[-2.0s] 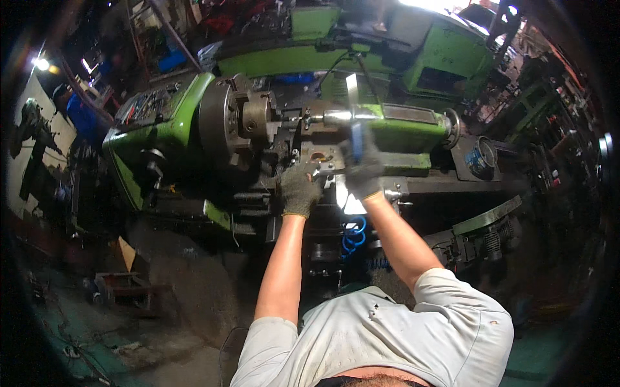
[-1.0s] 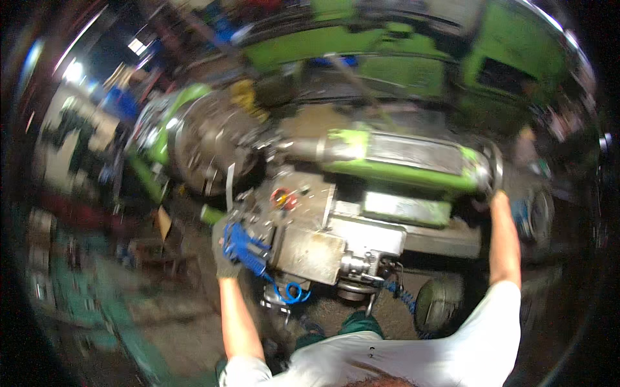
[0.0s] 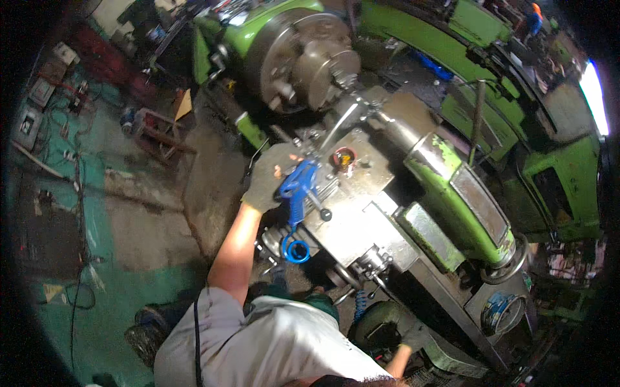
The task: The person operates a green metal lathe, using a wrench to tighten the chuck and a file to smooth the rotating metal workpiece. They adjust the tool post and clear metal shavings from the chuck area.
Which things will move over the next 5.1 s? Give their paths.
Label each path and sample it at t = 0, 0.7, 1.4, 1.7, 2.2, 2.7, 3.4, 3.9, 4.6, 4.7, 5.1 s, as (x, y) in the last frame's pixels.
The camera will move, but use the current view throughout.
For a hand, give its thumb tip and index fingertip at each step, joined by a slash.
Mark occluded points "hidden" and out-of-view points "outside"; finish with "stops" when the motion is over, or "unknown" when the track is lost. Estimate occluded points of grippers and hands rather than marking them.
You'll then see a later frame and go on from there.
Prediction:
blue air blow gun: (300, 184) (281, 167) (301, 176) (281, 161) (295, 177) (300, 174) stops
long T-handle chuck wrench: hidden hidden hidden hidden hidden hidden hidden hidden (198, 63) (222, 61) (259, 141)
gear lever with black knob: hidden hidden (236, 17) (236, 17) (240, 18) (232, 17) (223, 15) stops
left hand: (283, 168)/(295, 154) (252, 145)/(253, 144) (275, 171)/(280, 177) (259, 126)/(256, 120) (237, 32)/(237, 27) (248, 23)/(250, 19) (248, 125)/(252, 126) (240, 97)/(250, 94) (199, 97)/(202, 85) (203, 106)/(210, 95) (229, 117)/(243, 102)
right hand: (420, 320)/(424, 323) (396, 200)/(411, 190) (411, 227)/(411, 229) (395, 215)/(395, 218) (378, 260)/(388, 254) (302, 293)/(304, 295) (260, 301)/(260, 304) (292, 299)/(306, 307) (221, 86)/(228, 54) (214, 84)/(214, 50) (251, 145)/(261, 136)

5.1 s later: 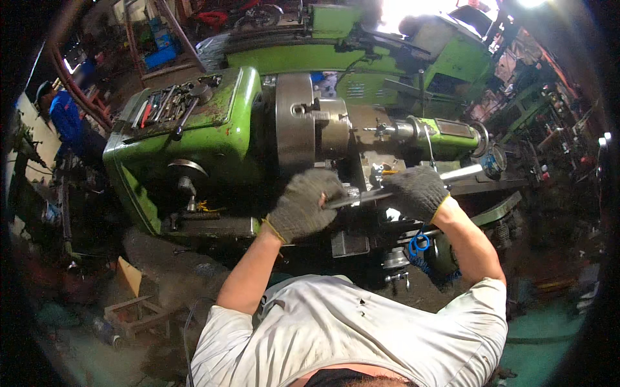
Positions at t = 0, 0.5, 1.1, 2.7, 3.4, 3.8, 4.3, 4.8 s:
long T-handle chuck wrench: (407, 185) (389, 132) (383, 131) (368, 118) (367, 117) (373, 117) (362, 119) (354, 112)
left hand: (327, 209)/(336, 184) (318, 143)/(295, 110) (319, 128)/(297, 104) (317, 114)/(278, 86) (329, 95)/(333, 73) (343, 83)/(347, 76) (337, 83)/(340, 77) (332, 75)/(335, 75)
right hand: (390, 198)/(391, 187) (404, 168)/(416, 167) (386, 142)/(395, 137) (364, 125)/(371, 121) (357, 115)/(359, 107) (390, 169)/(396, 144) (379, 174)/(384, 145) (360, 160)/(367, 122)

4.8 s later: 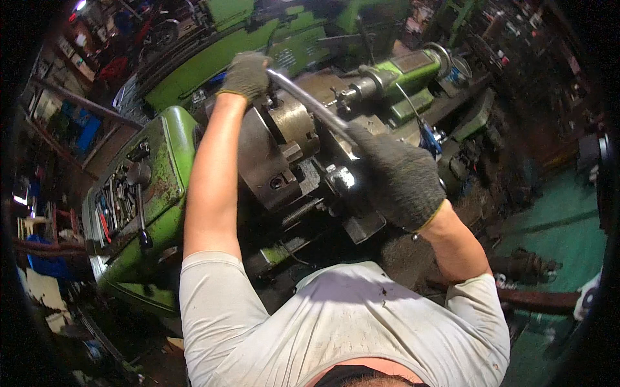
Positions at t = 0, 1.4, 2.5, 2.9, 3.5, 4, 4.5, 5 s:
long T-handle chuck wrench: (315, 106) (342, 93) (270, 77) (228, 93) (329, 99) (265, 63) (256, 63) (254, 65)
small metal sleeve workpiece: (312, 115) hidden (308, 117) (298, 113) (297, 115) (328, 119) (343, 177) (333, 170)
left hand: (265, 68)/(268, 66) (283, 59)/(280, 56) (285, 79)/(275, 56) (294, 78)/(268, 55) (275, 66)/(258, 69) (268, 71)/(258, 65) (288, 56)/(278, 59) (288, 58)/(278, 64)
right hand: (355, 173)/(346, 127) (384, 131)/(390, 129) (316, 108)/(315, 116) (308, 113)/(301, 113) (314, 106)/(309, 111) (323, 116)/(325, 115) (342, 181)/(347, 172) (341, 185)/(346, 171)

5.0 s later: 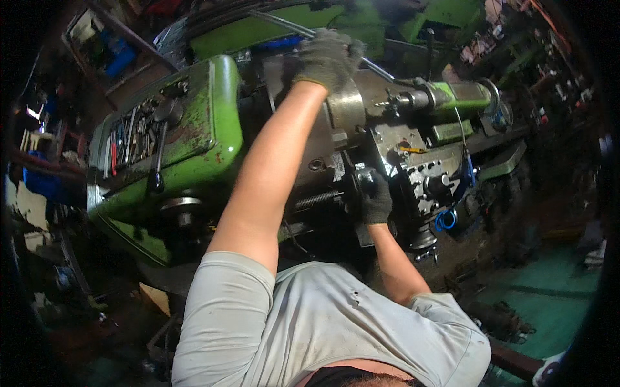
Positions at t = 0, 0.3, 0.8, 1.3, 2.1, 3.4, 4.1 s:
long T-handle chuck wrench: (325, 41) (318, 42) (319, 41) (314, 41) (305, 37) (324, 41) (309, 41)
small metal sleeve workpiece: (360, 168) (354, 186) (354, 188) (355, 202) (349, 217) (365, 178) (546, 104)
left hand: (361, 45)/(347, 48) (340, 44)/(328, 44) (344, 41)/(329, 43) (338, 38)/(326, 43) (325, 36)/(313, 43) (345, 35)/(330, 41) (332, 38)/(321, 41)
right hand: (365, 185)/(374, 173) (350, 189)/(350, 176) (344, 202)/(349, 184) (346, 218)/(339, 200) (350, 230)/(340, 216) (361, 186)/(364, 173) (534, 115)/(549, 110)

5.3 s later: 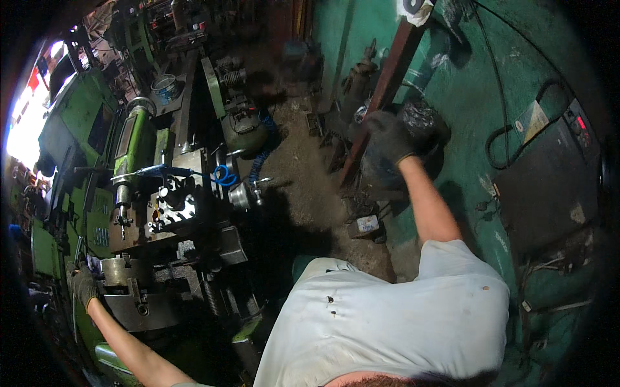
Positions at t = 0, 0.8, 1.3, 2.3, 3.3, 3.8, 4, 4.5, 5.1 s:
long T-handle chuck wrench: (79, 266) (82, 290) (78, 288) (77, 275) (82, 284) (83, 287) (83, 286) (80, 282) (81, 281)
small metal sleeve workpiece: hidden hidden hidden hidden (187, 256) (189, 256) (182, 268) (185, 283) (183, 288)
left hand: (78, 257)/(70, 259) (91, 266)/(84, 268) (94, 258)/(82, 265) (93, 247)/(92, 249) (100, 263)/(85, 262) (95, 267)/(81, 266) (98, 267)/(83, 266) (93, 259)/(79, 258) (96, 262)/(85, 264)
right hand: (370, 124)/(368, 119) (265, 190)/(260, 185) (252, 210)/(245, 206) (284, 150)/(282, 138) (199, 257)/(187, 252) (197, 260)/(186, 258) (191, 279)/(180, 273) (194, 296)/(183, 287) (188, 292)/(181, 287)

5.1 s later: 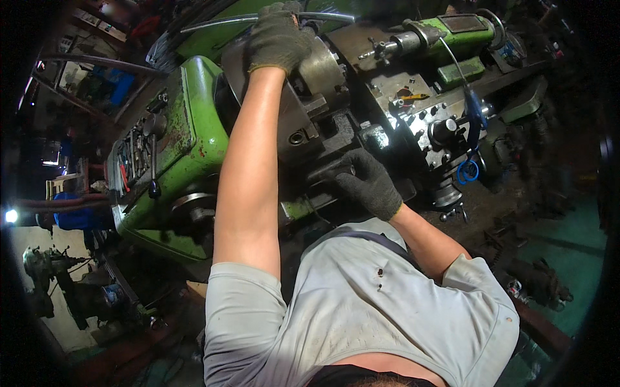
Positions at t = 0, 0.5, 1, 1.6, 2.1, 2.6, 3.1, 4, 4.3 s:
long T-handle chuck wrench: (268, 16) (268, 18) (256, 25) (238, 22) (240, 22) (246, 20) (249, 19) (249, 21) (258, 25)
small metal sleeve workpiece: (339, 171) (352, 168) (361, 166) (369, 161) (368, 165) (370, 168) (368, 167) (364, 162) (363, 104)
left hand: (309, 29)/(295, 14) (299, 28)/(290, 11) (288, 30)/(276, 12) (295, 26)/(286, 16) (295, 24)/(288, 15) (291, 23)/(285, 13) (292, 24)/(285, 16) (285, 26)/(275, 11) (293, 22)/(279, 13)
right hand: (337, 181)/(339, 166) (357, 184)/(351, 168) (369, 187)/(348, 165) (380, 177)/(357, 158) (374, 180)/(363, 159) (368, 181)/(365, 155) (371, 178)/(363, 155) (369, 166)/(362, 150) (376, 105)/(373, 97)

